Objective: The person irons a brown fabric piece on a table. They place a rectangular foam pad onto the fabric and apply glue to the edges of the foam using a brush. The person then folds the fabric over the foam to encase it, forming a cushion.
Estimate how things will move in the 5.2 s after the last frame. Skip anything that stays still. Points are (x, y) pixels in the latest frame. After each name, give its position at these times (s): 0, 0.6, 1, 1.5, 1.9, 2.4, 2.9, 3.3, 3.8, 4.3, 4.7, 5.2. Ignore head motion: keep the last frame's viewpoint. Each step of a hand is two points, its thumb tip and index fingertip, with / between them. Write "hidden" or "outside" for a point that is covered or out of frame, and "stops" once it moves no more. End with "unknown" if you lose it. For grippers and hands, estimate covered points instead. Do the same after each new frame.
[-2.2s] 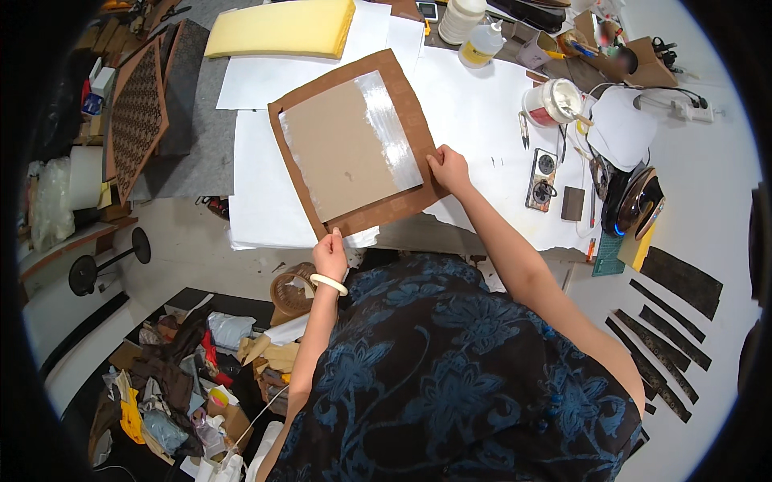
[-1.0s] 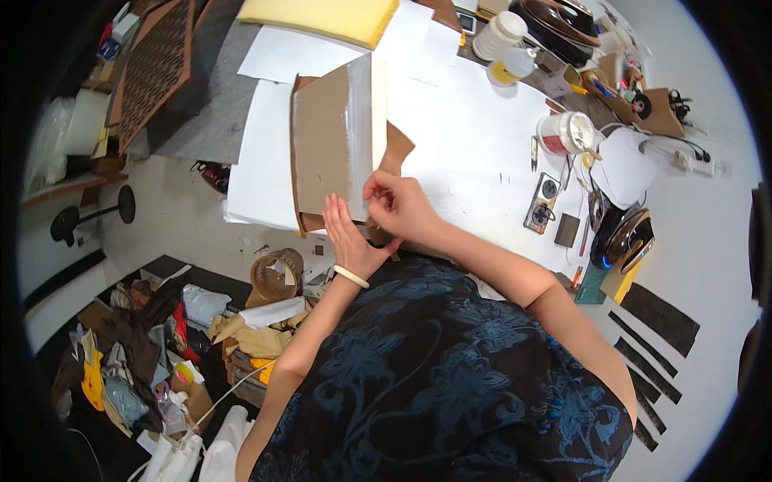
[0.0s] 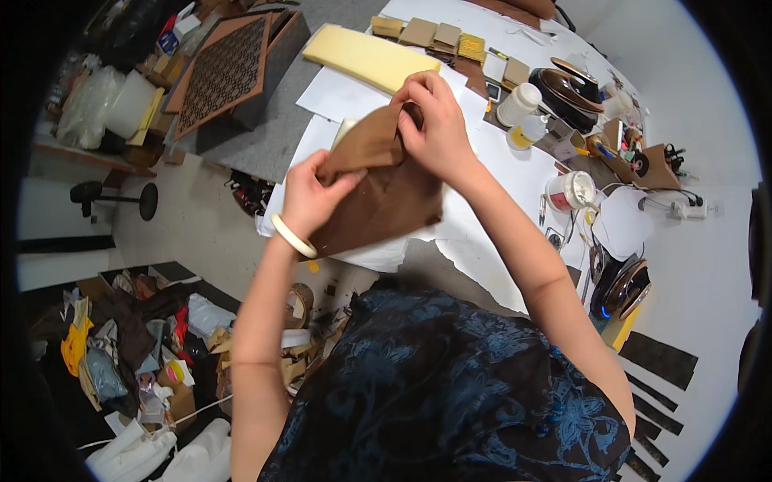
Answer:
brown fabric piece: (380, 187) (407, 173) (423, 184) (436, 145) (436, 158) (449, 203) (472, 198) (470, 193) (465, 208) (451, 206) (433, 216) (443, 223)
left hand: (359, 174)/(351, 162) (386, 101)/(380, 111) (405, 100)/(401, 111) (384, 82)/(379, 90) (369, 94)/(370, 99) (411, 133)/(411, 133) (441, 145)/(445, 138) (440, 155)/(451, 142) (441, 159)/(451, 140) (420, 152)/(429, 127) (373, 145)/(379, 133) (372, 205)/(379, 207)
right hand: (402, 111)/(399, 104) (454, 117)/(471, 103) (442, 148)/(449, 103) (400, 214)/(400, 197) (513, 121)/(522, 120) (501, 100)/(510, 83) (465, 110)/(458, 109) (465, 107)/(473, 118) (460, 124)/(465, 133) (438, 131)/(445, 142) (439, 142)/(438, 153) (461, 140)/(462, 151)

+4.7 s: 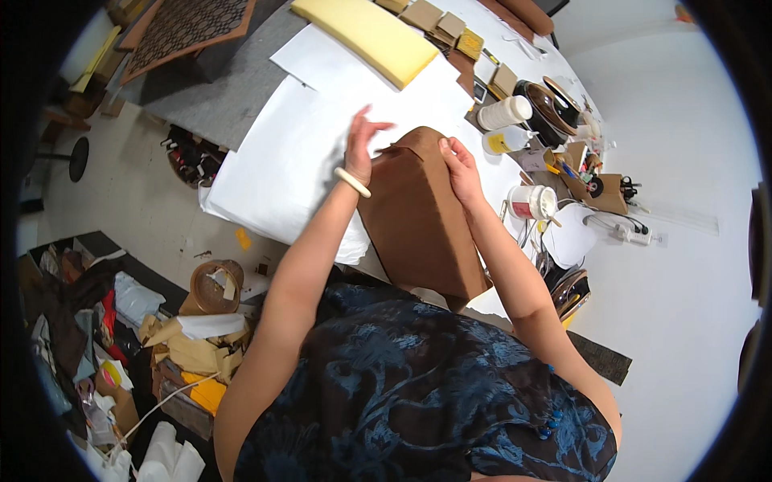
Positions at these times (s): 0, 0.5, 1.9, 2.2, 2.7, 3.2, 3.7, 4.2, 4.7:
brown fabric piece: (422, 217) (418, 220) (433, 231) (430, 224) (428, 218) (423, 224) (421, 237) stops
long yellow foam pad: (367, 36) (367, 36) (367, 36) (370, 25) (391, 26) (389, 36) stops
left hand: (366, 125)/(370, 112) (338, 187)/(341, 189) (385, 90)/(377, 89) (398, 90)/(389, 65) (397, 89)/(393, 78) (350, 193)/(355, 193) (370, 197)/(363, 203) (369, 196)/(366, 201) (365, 198)/(370, 204)
right hand: (445, 142)/(441, 152) (465, 144)/(462, 155) (457, 164)/(456, 172) (453, 172)/(455, 183) (453, 174)/(456, 185) (469, 171)/(464, 182) (470, 174)/(457, 184) (462, 177)/(445, 181) (461, 177)/(444, 179)

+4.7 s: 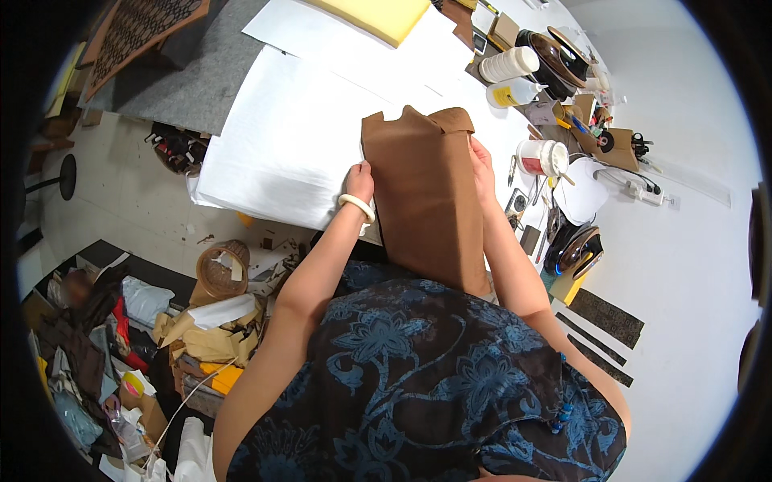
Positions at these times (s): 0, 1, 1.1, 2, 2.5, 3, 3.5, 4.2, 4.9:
brown fabric piece: (428, 199) (496, 195) (505, 197) (534, 197) (544, 198) (552, 204) (545, 210) (520, 191) (520, 196)
left hand: (363, 162)/(369, 167) (395, 96)/(430, 109) (404, 92)/(433, 109) (416, 64)/(463, 87) (440, 61)/(481, 85) (463, 75)/(483, 104) (454, 65)/(486, 101) (406, 46)/(465, 72) (402, 55)/(457, 73)

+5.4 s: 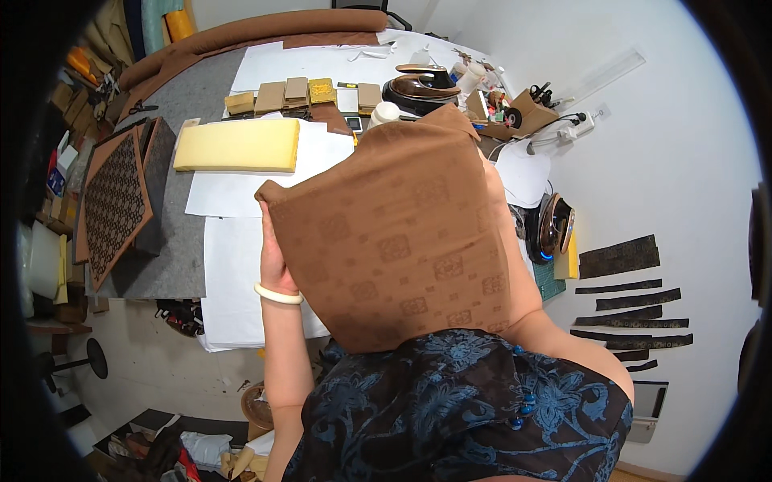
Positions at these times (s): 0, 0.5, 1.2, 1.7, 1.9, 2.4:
left hand: (262, 204)/(306, 188) (267, 204)/(312, 191) (247, 205)/(311, 187) (258, 200)/(301, 192) (263, 190)/(296, 182) (282, 215)/(324, 200)
right hand: (468, 166)/(455, 154) (477, 186)/(464, 174) (490, 240)/(477, 228) (484, 231)/(471, 221) (479, 215)/(466, 206) (393, 160)/(377, 155)

